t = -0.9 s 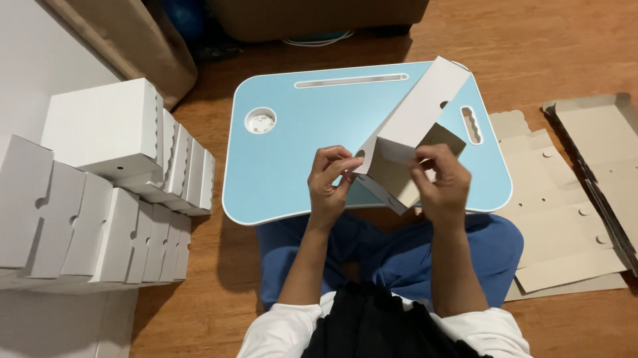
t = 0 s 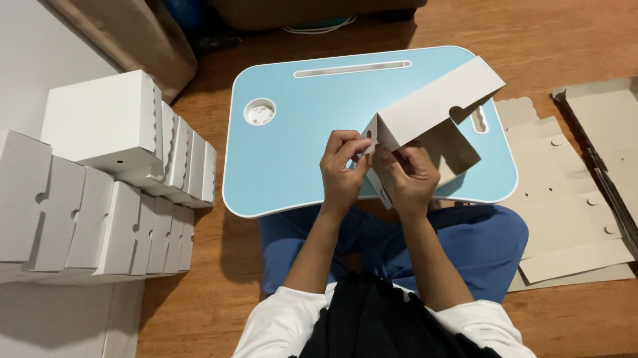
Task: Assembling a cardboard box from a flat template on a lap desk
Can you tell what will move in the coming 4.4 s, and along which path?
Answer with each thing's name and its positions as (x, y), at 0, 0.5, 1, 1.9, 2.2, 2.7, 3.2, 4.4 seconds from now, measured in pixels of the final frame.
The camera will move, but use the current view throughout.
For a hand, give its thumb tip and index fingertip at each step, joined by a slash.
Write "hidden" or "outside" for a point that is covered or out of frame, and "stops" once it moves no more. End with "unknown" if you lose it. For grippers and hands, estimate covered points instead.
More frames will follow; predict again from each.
white cardboard box: (427, 134) (419, 120) (417, 119) (422, 131) (418, 139) (397, 119) (392, 92) (387, 108)
left hand: (373, 146)/(371, 142) (376, 142)/(374, 139) (372, 142)/(369, 145) (362, 150)/(367, 129) (374, 142)/(347, 101) (345, 90)/(344, 67) (348, 84)/(340, 62) (339, 91)/(339, 67)
right hand: (384, 152)/(391, 153) (383, 148)/(386, 146) (382, 152)/(381, 147) (378, 159)/(378, 137) (419, 157)/(419, 145) (429, 138)/(455, 85) (423, 93)/(419, 79) (422, 99)/(423, 75)

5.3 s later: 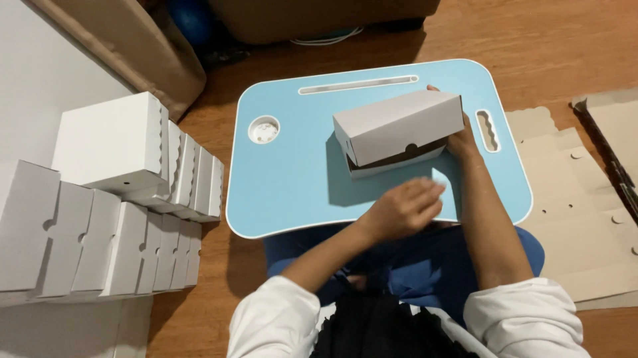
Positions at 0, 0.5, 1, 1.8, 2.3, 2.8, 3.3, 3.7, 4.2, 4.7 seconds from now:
white cardboard box: (397, 132) (395, 127) (378, 124) (379, 121) (370, 118) (386, 110) (391, 110) (387, 111) (385, 109) (380, 110)
left hand: (439, 205)/(441, 203) (419, 161)/(436, 154) (411, 154)/(422, 149) (402, 172)/(408, 172) (329, 137)/(335, 132) (357, 113)/(346, 86) (352, 115)/(342, 88) (351, 112)/(343, 86) (420, 106)/(413, 84) (345, 108)/(334, 91)
right hand: (428, 120)/(428, 96) (440, 115)/(436, 87) (455, 103)/(456, 79) (412, 127)/(417, 113) (401, 131)/(405, 122) (400, 118)/(409, 123) (340, 103)/(345, 86) (412, 108)/(405, 94) (422, 95)/(430, 71) (407, 94)/(414, 81)

